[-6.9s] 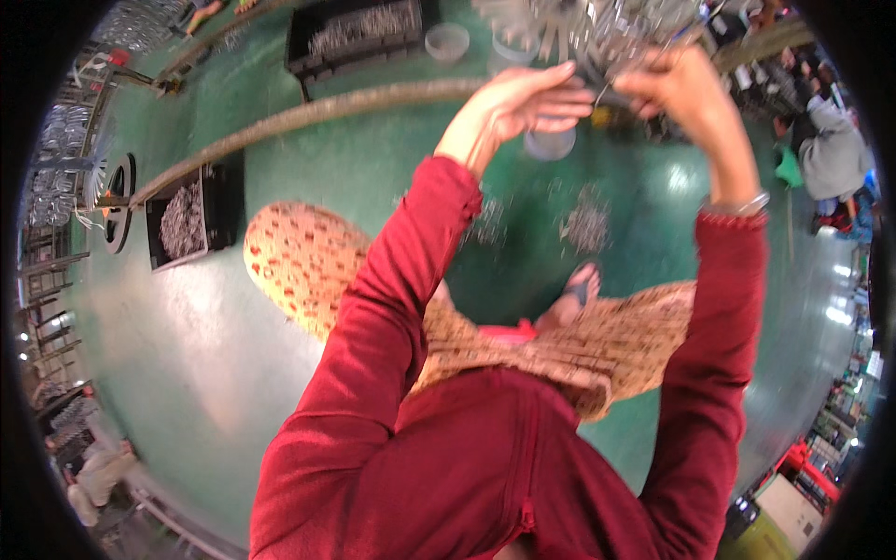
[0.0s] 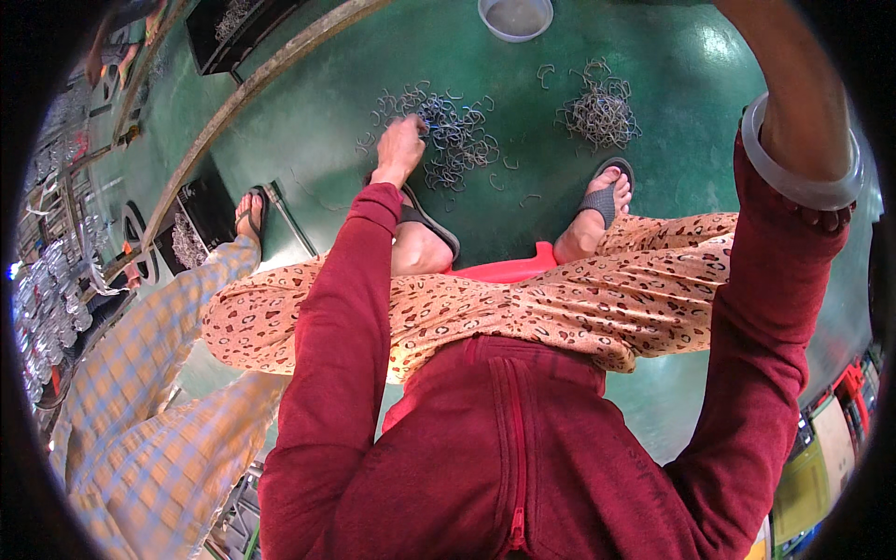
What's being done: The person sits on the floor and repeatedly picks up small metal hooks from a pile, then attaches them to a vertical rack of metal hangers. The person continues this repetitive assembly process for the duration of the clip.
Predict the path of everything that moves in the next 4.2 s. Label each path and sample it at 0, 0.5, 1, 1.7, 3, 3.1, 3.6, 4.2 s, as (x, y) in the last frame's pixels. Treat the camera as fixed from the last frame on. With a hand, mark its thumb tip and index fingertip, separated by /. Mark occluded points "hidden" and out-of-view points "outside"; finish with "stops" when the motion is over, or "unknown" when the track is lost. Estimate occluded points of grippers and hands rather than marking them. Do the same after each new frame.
left hand: (410, 135)/(419, 129) (477, 154)/(483, 148) (505, 94)/(504, 87) (499, 85)/(496, 81) outside outside outside outside

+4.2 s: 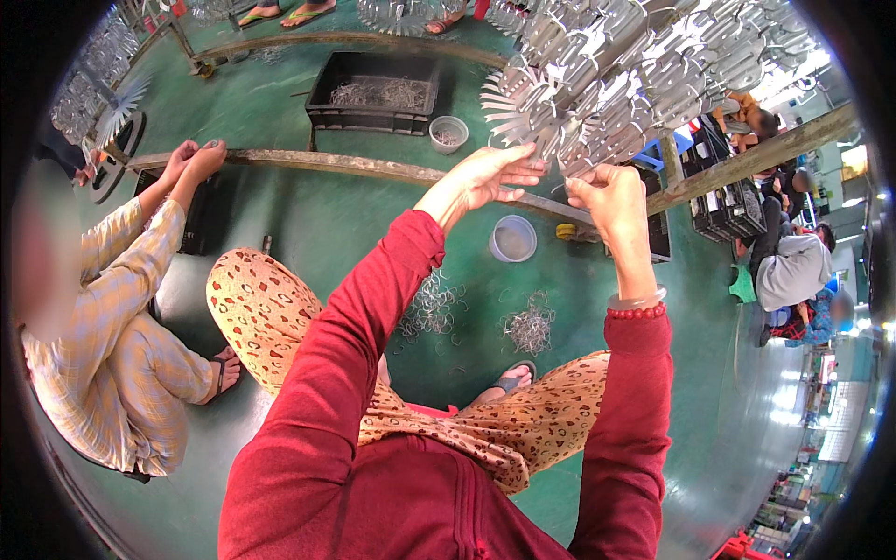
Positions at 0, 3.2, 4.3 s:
hanging rack of shiny metal parts with spoked disc: (595, 70) hidden (598, 106)
chain of linked oval metal plates: (630, 105) hidden (710, 174)
left hand: (533, 148)/(540, 163) (518, 245)/(514, 245) (575, 253)/(578, 255)

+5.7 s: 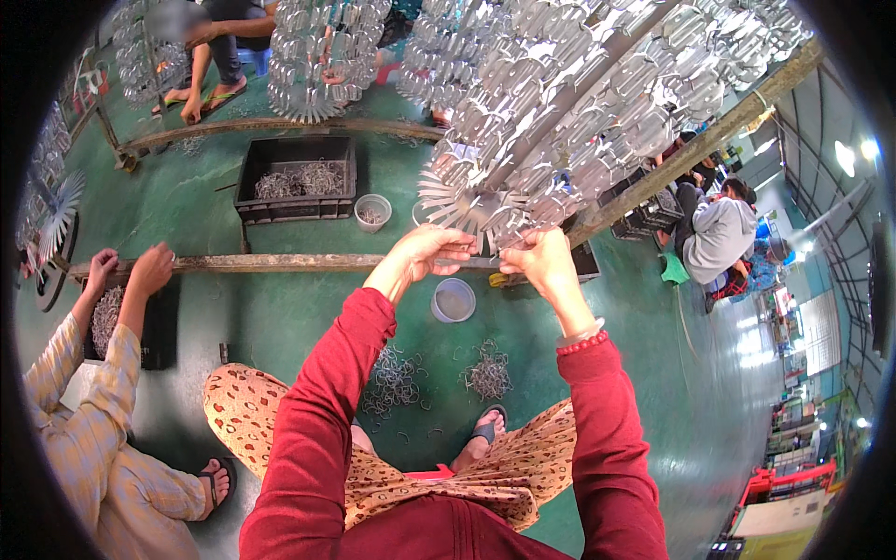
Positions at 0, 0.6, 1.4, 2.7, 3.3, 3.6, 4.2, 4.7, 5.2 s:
hanging rack of shiny metal parts with spoked disc: (539, 119) (597, 80) (529, 167) (538, 145) (557, 127) (561, 122) (547, 133) stops
chain of linked oval metal plates: (595, 161) (628, 147) (580, 191) hidden hidden hidden hidden hidden hidden
small metal hook: (490, 256) (498, 258) (510, 260) hidden hidden hidden hidden hidden hidden
left hand: (467, 233)/(473, 239) (484, 240)/(485, 246) (496, 249)/(499, 252) (485, 246)/(487, 248) (488, 250)/(489, 246) (496, 254)/(494, 248) (500, 253)/(498, 247) (517, 258)/(509, 250) (517, 258)/(517, 253)
right hand: (506, 254)/(508, 250) (516, 257)/(518, 259) (521, 253)/(525, 250) (535, 257)/(536, 243) (528, 255)/(536, 238) (530, 249)/(542, 234) (545, 243)/(551, 226) (557, 236)/(569, 224) (546, 231)/(555, 220)

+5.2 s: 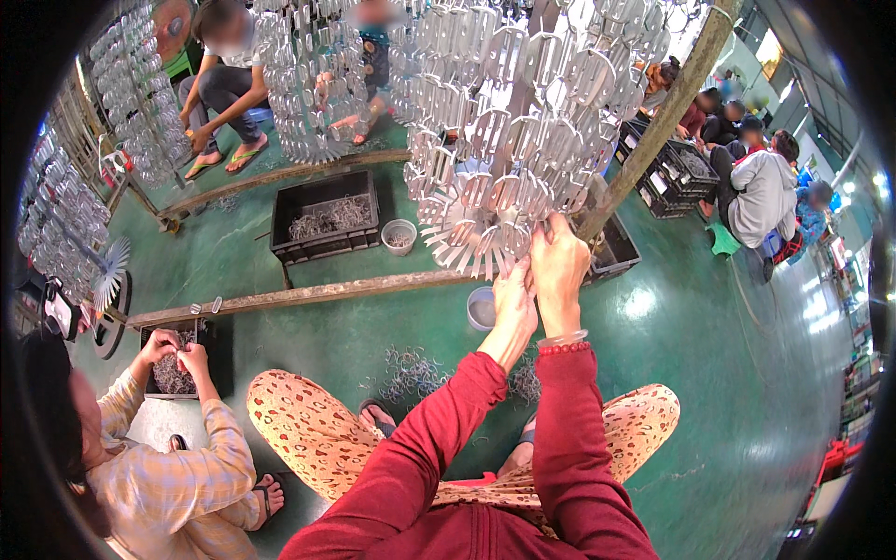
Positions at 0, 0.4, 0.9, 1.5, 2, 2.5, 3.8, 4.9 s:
hanging rack of shiny metal parts with spoked disc: (515, 126) (508, 125) (515, 131) (510, 129) (506, 120) (511, 129) outside (484, 164)
left hand: (525, 258)/(526, 253) (518, 257)/(519, 250) (523, 256)/(516, 248) (520, 254)/(516, 247) (526, 257)/(523, 251) (522, 257)/(518, 248) (479, 250)/(483, 247) (490, 248)/(492, 249)
right hand: (537, 225)/(547, 212) (531, 245)/(540, 222) (556, 225)/(559, 214) (551, 228)/(558, 213) (546, 222)/(559, 213) (536, 246)/(548, 253) (519, 253)/(527, 248) (527, 238)/(539, 243)

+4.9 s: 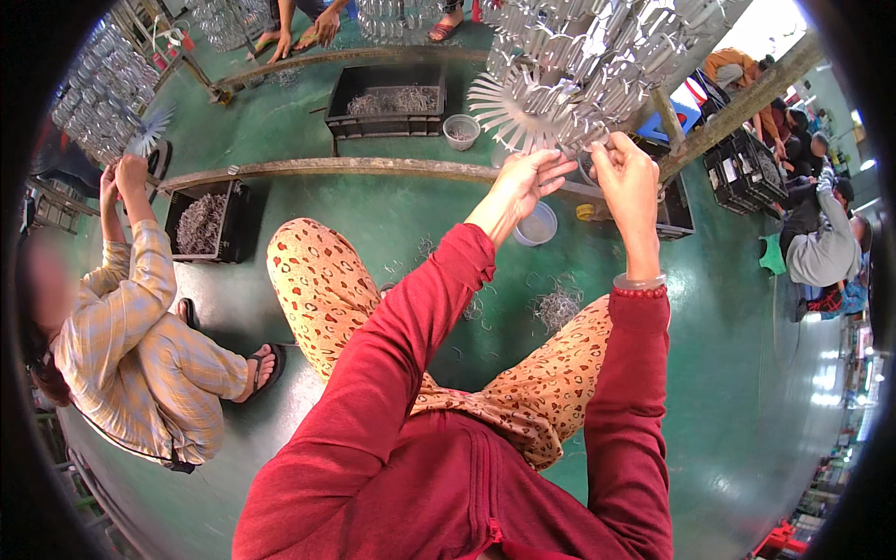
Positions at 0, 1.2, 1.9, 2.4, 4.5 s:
hanging rack of shiny metal parts with spoked disc: (567, 63) hidden (564, 101) stops
chain of linked oval metal plates: (630, 84) hidden (631, 111) (692, 105) (676, 107)
small metal hook: hidden hidden (526, 286) (622, 197) (709, 54)
left hand: (553, 152)/(555, 154) (540, 268)/(541, 266) (518, 287)/(520, 282) (615, 194)/(620, 193) (707, 50)/(708, 52)
right hand: (596, 147)/(605, 158) (599, 144)/(607, 149) (610, 157)/(617, 157) (645, 196)/(648, 202) (609, 241)/(622, 242)

